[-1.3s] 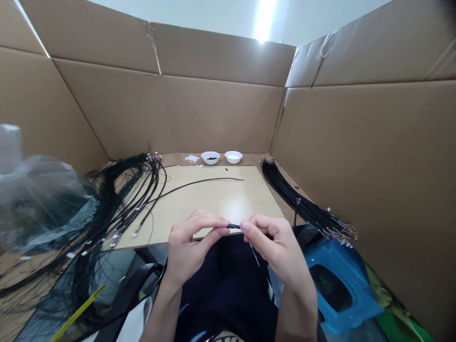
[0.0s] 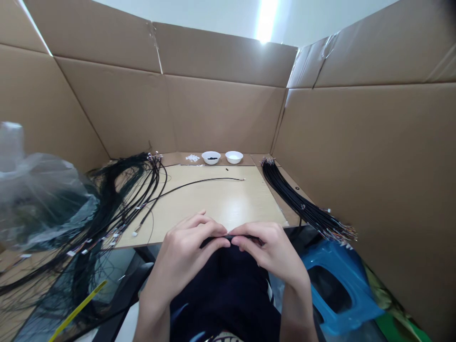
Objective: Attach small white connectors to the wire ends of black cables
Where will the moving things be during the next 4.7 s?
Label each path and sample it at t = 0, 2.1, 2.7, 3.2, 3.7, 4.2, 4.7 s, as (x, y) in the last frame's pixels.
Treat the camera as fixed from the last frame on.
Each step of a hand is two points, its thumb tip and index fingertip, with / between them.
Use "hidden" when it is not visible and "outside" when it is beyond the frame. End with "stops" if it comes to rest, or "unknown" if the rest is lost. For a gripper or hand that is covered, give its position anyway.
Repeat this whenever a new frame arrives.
black cable with exposed wire ends: (232, 237) (216, 195) (264, 192) (259, 194) (263, 193) (255, 191) (252, 219)
small black sleeve: (227, 170) (227, 170) (227, 170) (221, 164) (214, 159) (207, 153) hidden
right hand: (232, 240)/(227, 241) (309, 201)/(307, 202) (234, 200)/(232, 187) (223, 203)/(224, 197) (223, 202)/(224, 197) (224, 187)/(221, 184) (210, 213)/(210, 215)

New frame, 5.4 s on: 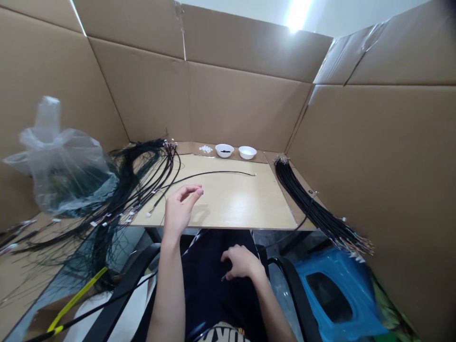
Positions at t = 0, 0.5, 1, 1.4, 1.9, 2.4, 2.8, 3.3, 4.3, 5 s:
black cable with exposed wire ends: (274, 249) (275, 241) (286, 232) (291, 228) (296, 224) (296, 222) (296, 223) (297, 226) (299, 221) (302, 223)
small black sleeve: hidden hidden (227, 207) (232, 211) (232, 211) (235, 214) hidden hidden (243, 214) (245, 215)
left hand: (203, 189)/(201, 191) (206, 188)/(204, 185) (234, 210)/(228, 208) (239, 214)/(232, 211) (240, 216)/(234, 211) (244, 218)/(245, 212) (244, 221)/(250, 228) (232, 210)/(243, 220) (248, 219)/(239, 208) (252, 218)/(239, 211)
right hand: (216, 267)/(218, 259) (226, 232)/(222, 233) (242, 215)/(235, 213) (240, 217)/(239, 223) (247, 219)/(248, 227) (250, 222)/(249, 229) (247, 228)/(246, 239) (244, 223)/(242, 223) (256, 219)/(255, 224) (255, 220)/(254, 226)

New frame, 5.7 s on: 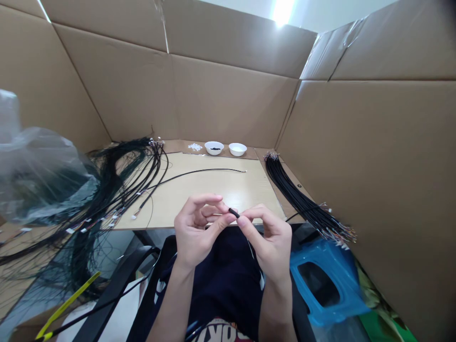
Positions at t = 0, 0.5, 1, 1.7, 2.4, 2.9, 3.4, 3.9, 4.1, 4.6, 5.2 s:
black cable with exposed wire ends: (288, 219) (289, 217) (289, 216) (284, 217) (286, 224) (286, 224) (239, 213) (209, 200) (206, 200) (215, 187) (223, 209)
left hand: (234, 216)/(222, 201) (229, 222)/(229, 205) (237, 216)/(225, 195) (225, 211)/(207, 195) (227, 216)/(214, 200) (232, 220)/(221, 203) (215, 210)/(194, 193) (135, 200)/(98, 192) (126, 201)/(93, 193) (151, 198)/(112, 193) (157, 215)/(124, 214)
right hand: (238, 219)/(237, 224) (234, 221)/(249, 195) (231, 222)/(249, 197) (244, 215)/(238, 223) (248, 214)/(237, 219) (239, 219)/(230, 218) (245, 215)/(239, 216) (282, 210)/(278, 209) (294, 210)/(289, 210) (292, 218)/(288, 217) (292, 227)/(286, 230)

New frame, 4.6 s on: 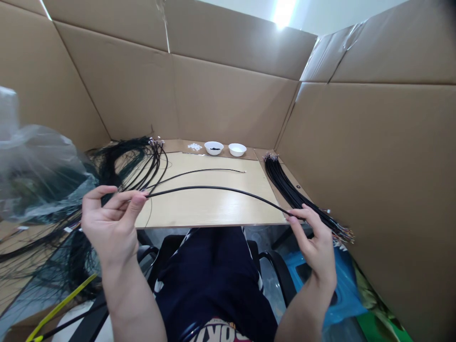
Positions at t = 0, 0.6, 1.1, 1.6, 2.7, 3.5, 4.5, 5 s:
black cable with exposed wire ends: (215, 187) (222, 209) (218, 210) (226, 201) (244, 198) (248, 193) (240, 216) (245, 223)
left hand: (151, 197)/(111, 192) (156, 214)/(123, 213) (160, 211)/(120, 210) (180, 192)/(174, 180) (252, 258)/(249, 238) unknown
right hand: (291, 218)/(287, 218) (291, 228)/(285, 230) (286, 240)/(285, 247) (286, 223)/(280, 229) (252, 204)/(248, 210) (264, 203)/(260, 208) (236, 216)/(227, 220) (230, 224)/(226, 227)

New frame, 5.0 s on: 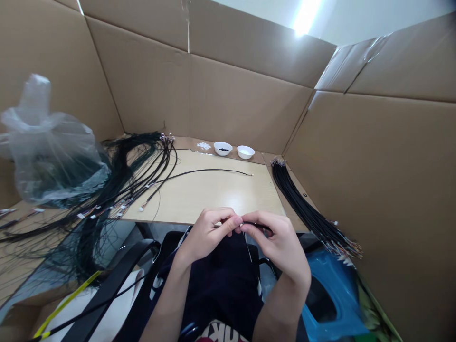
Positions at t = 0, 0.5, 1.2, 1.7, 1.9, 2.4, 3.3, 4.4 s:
black cable with exposed wire ends: (256, 226) (240, 195) (224, 223) (236, 226) (264, 219) (269, 214) hidden (274, 140)
left hand: (242, 218)/(239, 236) (172, 186)/(176, 199) (192, 190)/(194, 201) (188, 192)/(187, 206) (167, 186)/(183, 206) (174, 186)/(191, 204) (193, 189)/(199, 204) (206, 150)/(202, 147)
right hand: (241, 225)/(236, 228) (277, 218)/(276, 218) (233, 238)/(232, 221) (240, 249)/(236, 248) (266, 258)/(257, 249) (316, 255)/(291, 221) unknown

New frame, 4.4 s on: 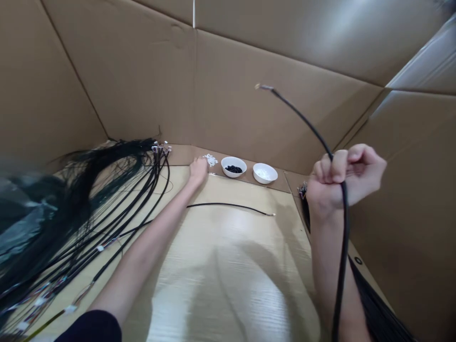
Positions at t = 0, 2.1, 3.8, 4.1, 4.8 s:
black cable with exposed wire ends: (345, 195) hidden (256, 233) (279, 232) (248, 241)

